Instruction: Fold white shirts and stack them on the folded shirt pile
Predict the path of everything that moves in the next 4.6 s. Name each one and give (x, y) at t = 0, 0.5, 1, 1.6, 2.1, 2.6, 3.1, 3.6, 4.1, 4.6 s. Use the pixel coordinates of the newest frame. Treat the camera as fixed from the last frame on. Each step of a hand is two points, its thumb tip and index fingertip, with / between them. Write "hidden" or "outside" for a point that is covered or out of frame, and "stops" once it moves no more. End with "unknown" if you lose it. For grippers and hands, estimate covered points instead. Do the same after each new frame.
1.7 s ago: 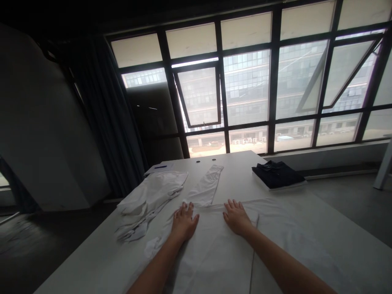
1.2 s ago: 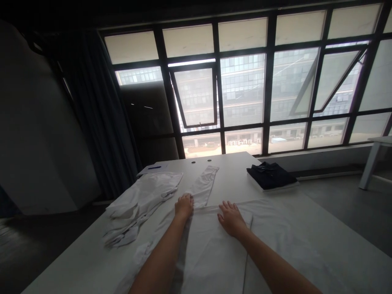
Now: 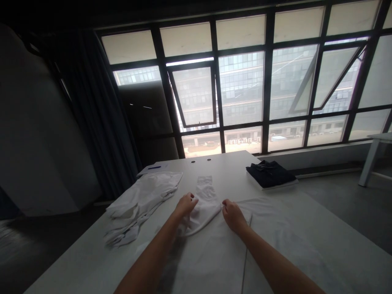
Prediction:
left hand: (198, 199)/(196, 198) (204, 188)/(207, 188) (180, 239)/(185, 238) (166, 223)/(168, 220) (163, 220)/(165, 219) (170, 214)/(171, 213) (169, 215)/(167, 213) (170, 219)/(166, 215) (168, 216)/(165, 214) (166, 218)/(162, 213)
right hand: (225, 207)/(222, 204) (228, 198)/(224, 200) (223, 203)/(223, 204) (223, 207)/(220, 207) (214, 230)/(211, 210) (217, 220)/(212, 217) (240, 194)/(232, 202) (236, 245)/(235, 230) (259, 266)/(251, 251) outside/(243, 262)

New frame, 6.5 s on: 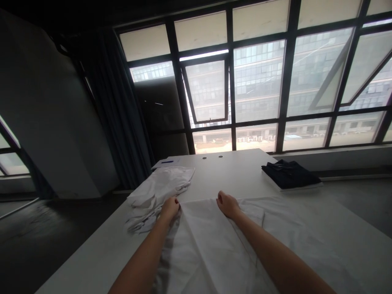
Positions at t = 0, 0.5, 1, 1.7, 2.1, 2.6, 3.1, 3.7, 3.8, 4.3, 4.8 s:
white long-sleeved shirt: (236, 247) (236, 248) (236, 247) (235, 247) (235, 247) (236, 247) (236, 246) (238, 245) (238, 245) (237, 234) (235, 224)
left hand: (178, 204)/(179, 205) (179, 202)/(180, 202) (211, 210)/(210, 200) (226, 232)/(230, 221) (228, 225)/(230, 226) (223, 236)/(225, 220) (217, 239)/(218, 220) (205, 237)/(204, 224) (202, 242)/(199, 224) (201, 227)/(197, 212) (198, 216)/(199, 208)
right hand: (219, 199)/(218, 198) (218, 202)/(214, 200) (218, 203)/(215, 203) (219, 199)/(218, 199) (219, 199)/(218, 199) (219, 200)/(218, 198) (221, 203)/(218, 199) (281, 227)/(278, 216) (289, 232)/(286, 221) (277, 225)/(278, 210) (271, 213)/(273, 201)

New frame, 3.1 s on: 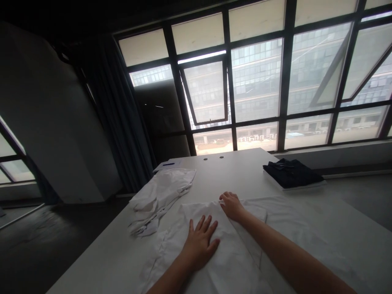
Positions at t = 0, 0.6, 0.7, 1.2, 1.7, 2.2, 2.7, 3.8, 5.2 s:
white long-sleeved shirt: (238, 247) (240, 247) (240, 246) (239, 236) (237, 225) (237, 226) (239, 226) (238, 226) (240, 231)
left hand: (219, 241)/(219, 222) (207, 239)/(206, 225) (204, 244)/(201, 226) (203, 228)/(198, 214) (200, 218)/(201, 210) (242, 272)/(237, 239) (251, 293)/(245, 245) (251, 287)/(253, 281) (233, 226)/(228, 208)
right hand: (222, 204)/(220, 200) (283, 227)/(280, 216) (292, 232)/(289, 221) (280, 225)/(280, 210) (273, 213)/(275, 201) (261, 255)/(265, 257) (266, 254)/(261, 240) (278, 260)/(273, 255) outside/(252, 279)

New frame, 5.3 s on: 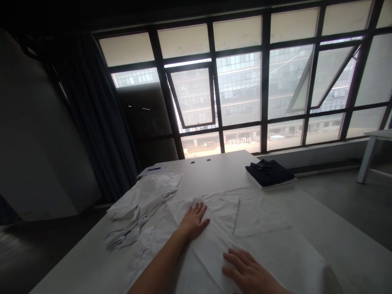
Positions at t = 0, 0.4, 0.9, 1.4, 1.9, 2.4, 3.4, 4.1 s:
left hand: (209, 220)/(207, 206) (191, 206)/(184, 200) (209, 206)/(203, 197) (211, 226)/(208, 211) (192, 248)/(188, 228) (195, 233)/(191, 217) outside/(225, 293) unknown
right hand: (232, 288)/(226, 272) (233, 283)/(223, 269) (234, 282)/(224, 268) (234, 284)/(223, 270) (252, 265)/(241, 236) (270, 224)/(264, 210) outside/(242, 293) (299, 257)/(295, 256)

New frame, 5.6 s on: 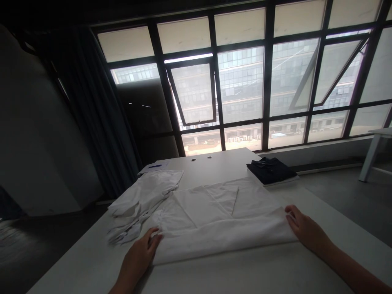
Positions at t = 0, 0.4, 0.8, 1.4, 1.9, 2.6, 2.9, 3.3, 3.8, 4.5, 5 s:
left hand: (159, 234)/(159, 232) (160, 235)/(162, 233) (158, 235)/(158, 234) (147, 243)/(139, 257) (148, 255)/(142, 262) (149, 258)/(137, 268) (148, 244)/(141, 254) (196, 230)/(198, 227) (209, 223)/(209, 226) (208, 221)/(208, 224) (215, 233)/(221, 230)

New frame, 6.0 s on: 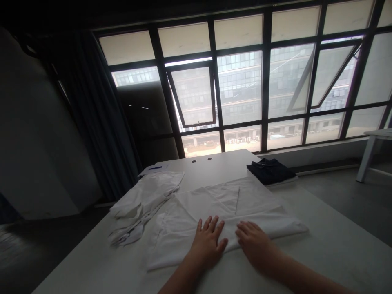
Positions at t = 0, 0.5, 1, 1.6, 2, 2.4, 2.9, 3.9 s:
right hand: (242, 237)/(235, 233) (246, 231)/(245, 215) (280, 216)/(277, 204) (236, 223)/(232, 215) (226, 233)/(223, 214) (258, 217)/(257, 203) (261, 218)/(259, 204) (244, 228)/(239, 218)

